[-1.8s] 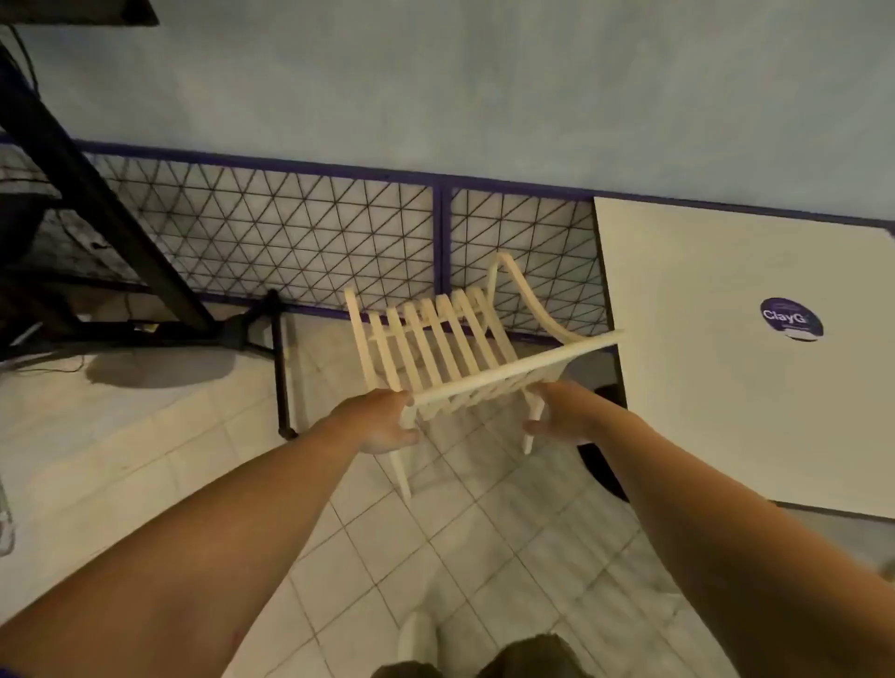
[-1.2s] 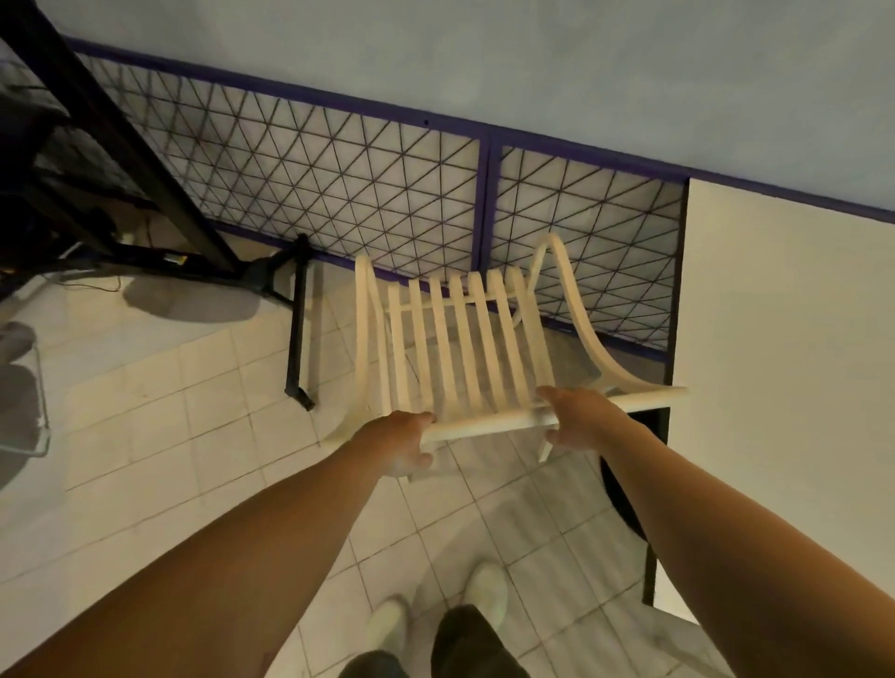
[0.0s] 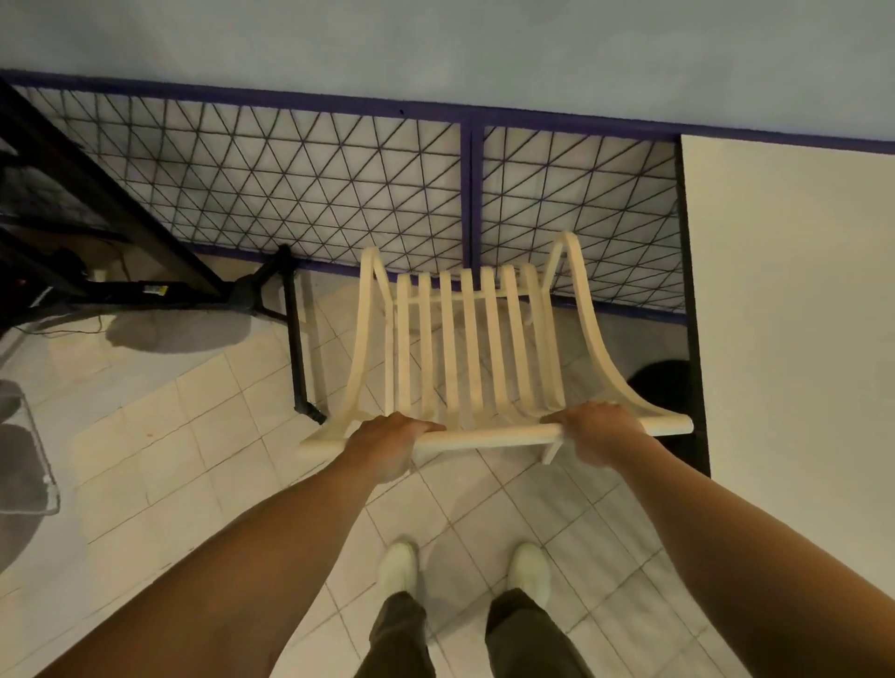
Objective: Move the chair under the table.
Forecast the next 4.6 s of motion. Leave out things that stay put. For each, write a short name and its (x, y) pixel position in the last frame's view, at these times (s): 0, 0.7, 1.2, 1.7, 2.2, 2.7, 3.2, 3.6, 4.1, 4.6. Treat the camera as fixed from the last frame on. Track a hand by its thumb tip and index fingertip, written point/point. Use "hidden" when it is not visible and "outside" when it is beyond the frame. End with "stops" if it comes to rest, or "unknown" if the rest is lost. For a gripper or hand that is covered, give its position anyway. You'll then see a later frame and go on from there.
cream slatted armchair: (473, 370) (429, 372) (436, 368) (444, 372) (418, 367) (410, 363) (416, 366) (426, 367) (410, 342) (404, 334)
left hand: (401, 451)/(447, 422) (334, 429)/(385, 410) (344, 432)/(389, 412) (336, 424)/(389, 414) (313, 404)/(366, 401) (310, 368)/(358, 380) (312, 375)/(358, 376) (311, 363)/(361, 376) (310, 338)/(357, 360) (321, 295)/(357, 327)
right hand: (576, 444)/(542, 416) (497, 477)/(480, 439) (501, 483)/(469, 435) (502, 484)/(468, 438) (463, 493)/(441, 442) (417, 493)/(413, 441) (393, 485)/(414, 441) (406, 495)/(413, 438) (381, 478)/(399, 425) (352, 444)/(379, 398)

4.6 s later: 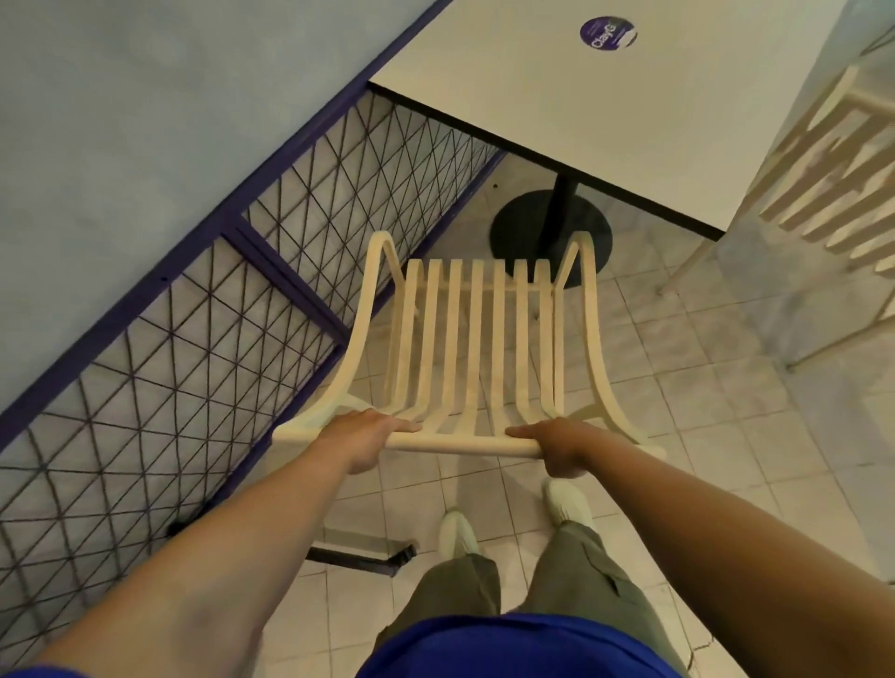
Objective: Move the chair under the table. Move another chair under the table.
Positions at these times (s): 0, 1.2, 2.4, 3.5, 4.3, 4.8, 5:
cream slatted armchair: (473, 363) (465, 362) (439, 359) (430, 373) stops
left hand: (371, 441)/(425, 418) (337, 420)/(394, 406) (263, 383)/(326, 384) (245, 399)/(312, 399) (268, 436)/(309, 406) (354, 423)/(367, 396) (410, 452)/(426, 426)
right hand: (551, 463)/(506, 425) (519, 477)/(474, 428) (412, 484)/(389, 423) (397, 509)/(374, 443) (373, 508)/(378, 448) (420, 472)/(434, 447) (476, 483)/(485, 455)

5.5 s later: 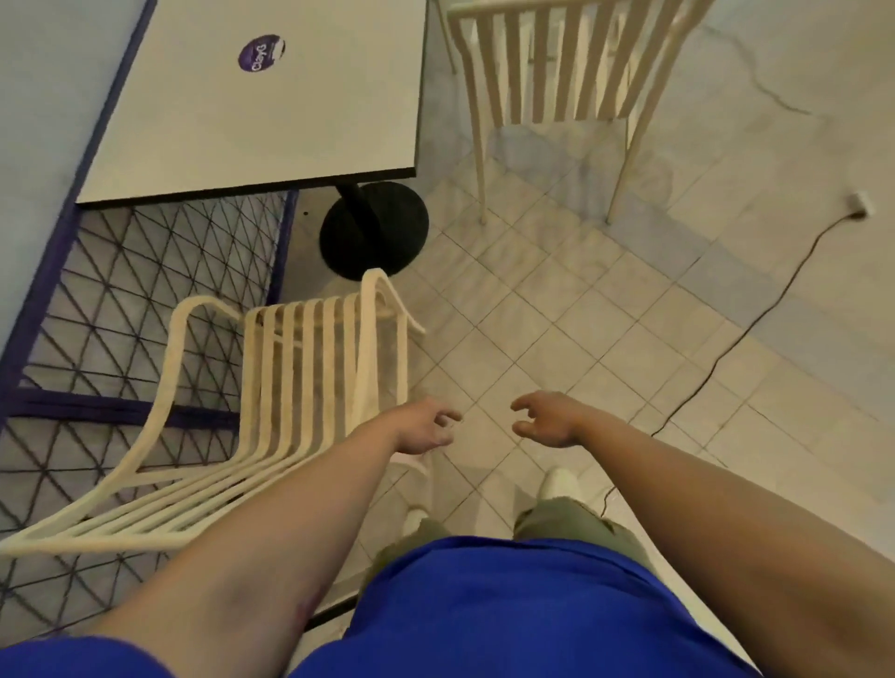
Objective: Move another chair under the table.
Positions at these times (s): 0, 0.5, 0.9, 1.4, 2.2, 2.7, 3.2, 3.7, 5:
cream slatted armchair: (557, 70) (557, 70) (557, 70) (557, 70) (566, 51) (570, 35) (585, 15) (606, 0) (559, 106)
left hand: (453, 438)/(460, 417) (543, 330)/(548, 316) (543, 195)/(549, 191) (559, 38)/(565, 26) (518, 19)/(544, 18) (513, 19)/(547, 16) (538, 27)/(570, 21) (572, 45)/(597, 31) (581, 50)/(603, 36)
right hand: (512, 425)/(514, 403) (610, 336)/(607, 318) (613, 188)/(613, 180) (617, 30)/(615, 17) (635, 13)/(614, 15) (644, 13)/(608, 11) (675, 3)/(631, 7) outside/(658, 2) outside/(670, 2)

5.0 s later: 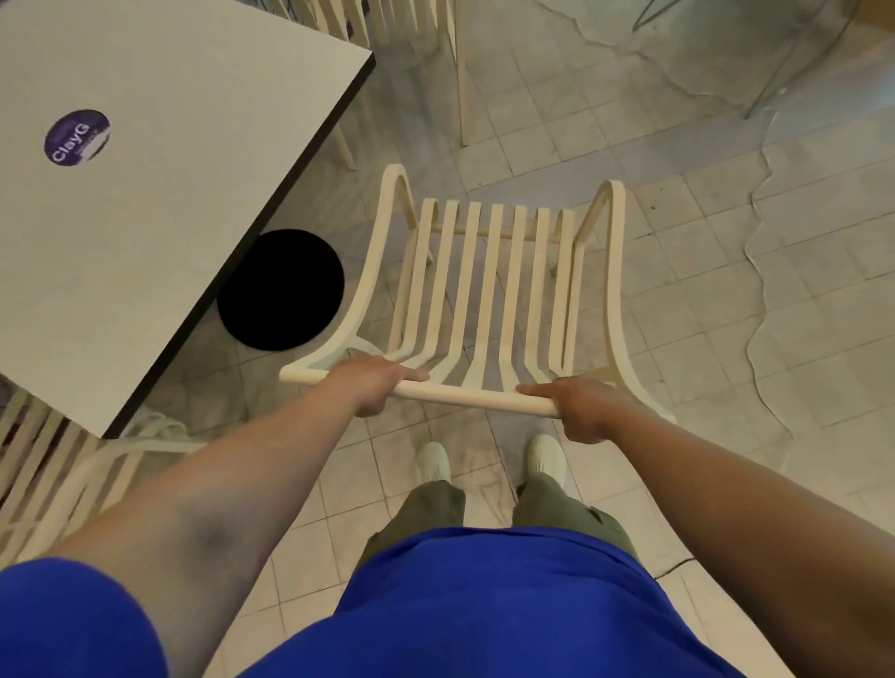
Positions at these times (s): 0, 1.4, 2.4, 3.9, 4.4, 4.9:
cream slatted armchair: (203, 538) (488, 337) (509, 327) (516, 331) (508, 342) (498, 338)
left hand: (372, 392)/(427, 371) (445, 461)/(483, 411) (506, 467)/(523, 409) (583, 463)/(568, 404) (574, 482)/(566, 411) (575, 473)/(559, 405)
right hand: (567, 421)/(519, 381) (622, 391)/(576, 379) (650, 345)/(588, 349) (653, 302)/(602, 323) (657, 302)/(600, 327) (643, 289)/(587, 317)

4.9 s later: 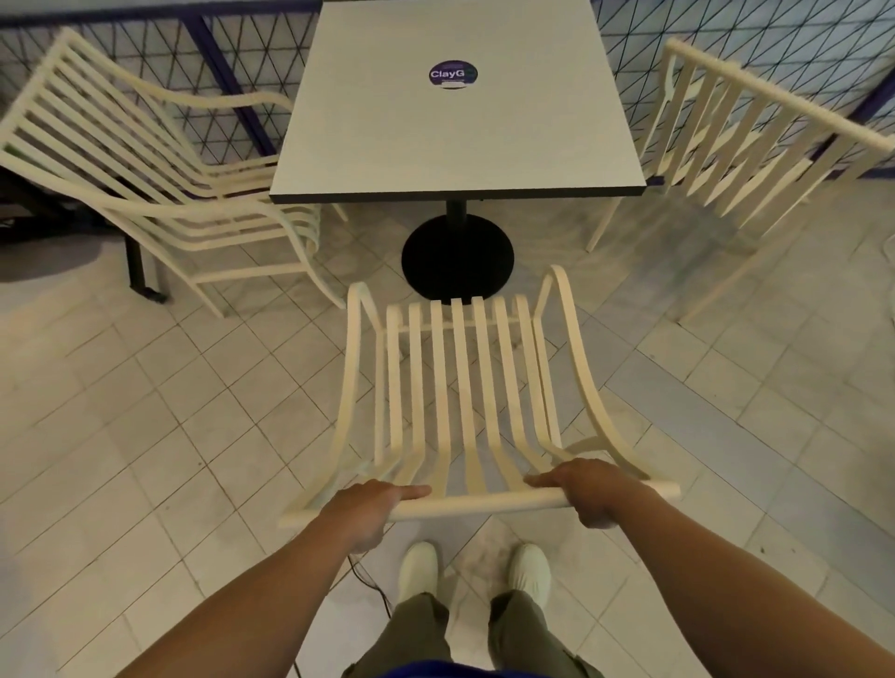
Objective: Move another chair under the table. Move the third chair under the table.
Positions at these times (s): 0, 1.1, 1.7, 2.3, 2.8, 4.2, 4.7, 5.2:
cream slatted armchair: (467, 405) (465, 397) (465, 395) (458, 358) stops
left hand: (373, 519)/(428, 479) (358, 501)/(414, 466) (401, 513)/(412, 466) (432, 517)/(443, 467) (552, 533)/(570, 484) (852, 301)/(827, 289) (828, 195)/(800, 189) (759, 88)/(758, 74)
right hand: (581, 510)/(525, 470) (565, 503)/(514, 467) (527, 514)/(516, 462) (529, 515)/(531, 461) (642, 562)/(657, 505) outside outside/(877, 176) (815, 94)/(813, 77)

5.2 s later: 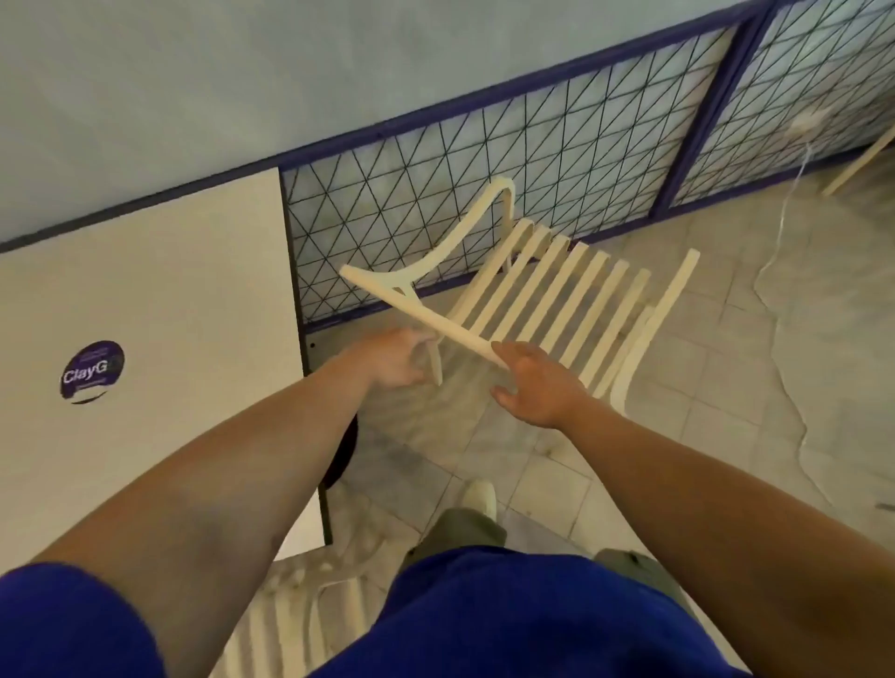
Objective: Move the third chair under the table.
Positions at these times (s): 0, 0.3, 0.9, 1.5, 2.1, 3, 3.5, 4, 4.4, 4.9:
cream slatted armchair: (538, 315) (525, 317) (528, 325) (537, 352) (532, 362) (522, 368) stops
left hand: (427, 377)/(435, 333) (418, 325)/(447, 306) (433, 339)/(467, 340) (517, 441)/(546, 414) (519, 467)/(554, 431) (520, 476)/(551, 433) (576, 472)/(586, 423) (625, 471)/(620, 418) (627, 459)/(625, 418) (627, 467)/(617, 416)
right hand: (493, 388)/(496, 342) (510, 378)/(498, 347) (538, 398)/(512, 360) (664, 432)/(608, 407) (667, 433)/(622, 413) (686, 417)/(628, 402) (705, 360)/(645, 365) (719, 335)/(659, 333) (722, 346)/(671, 343) (724, 330)/(665, 351)

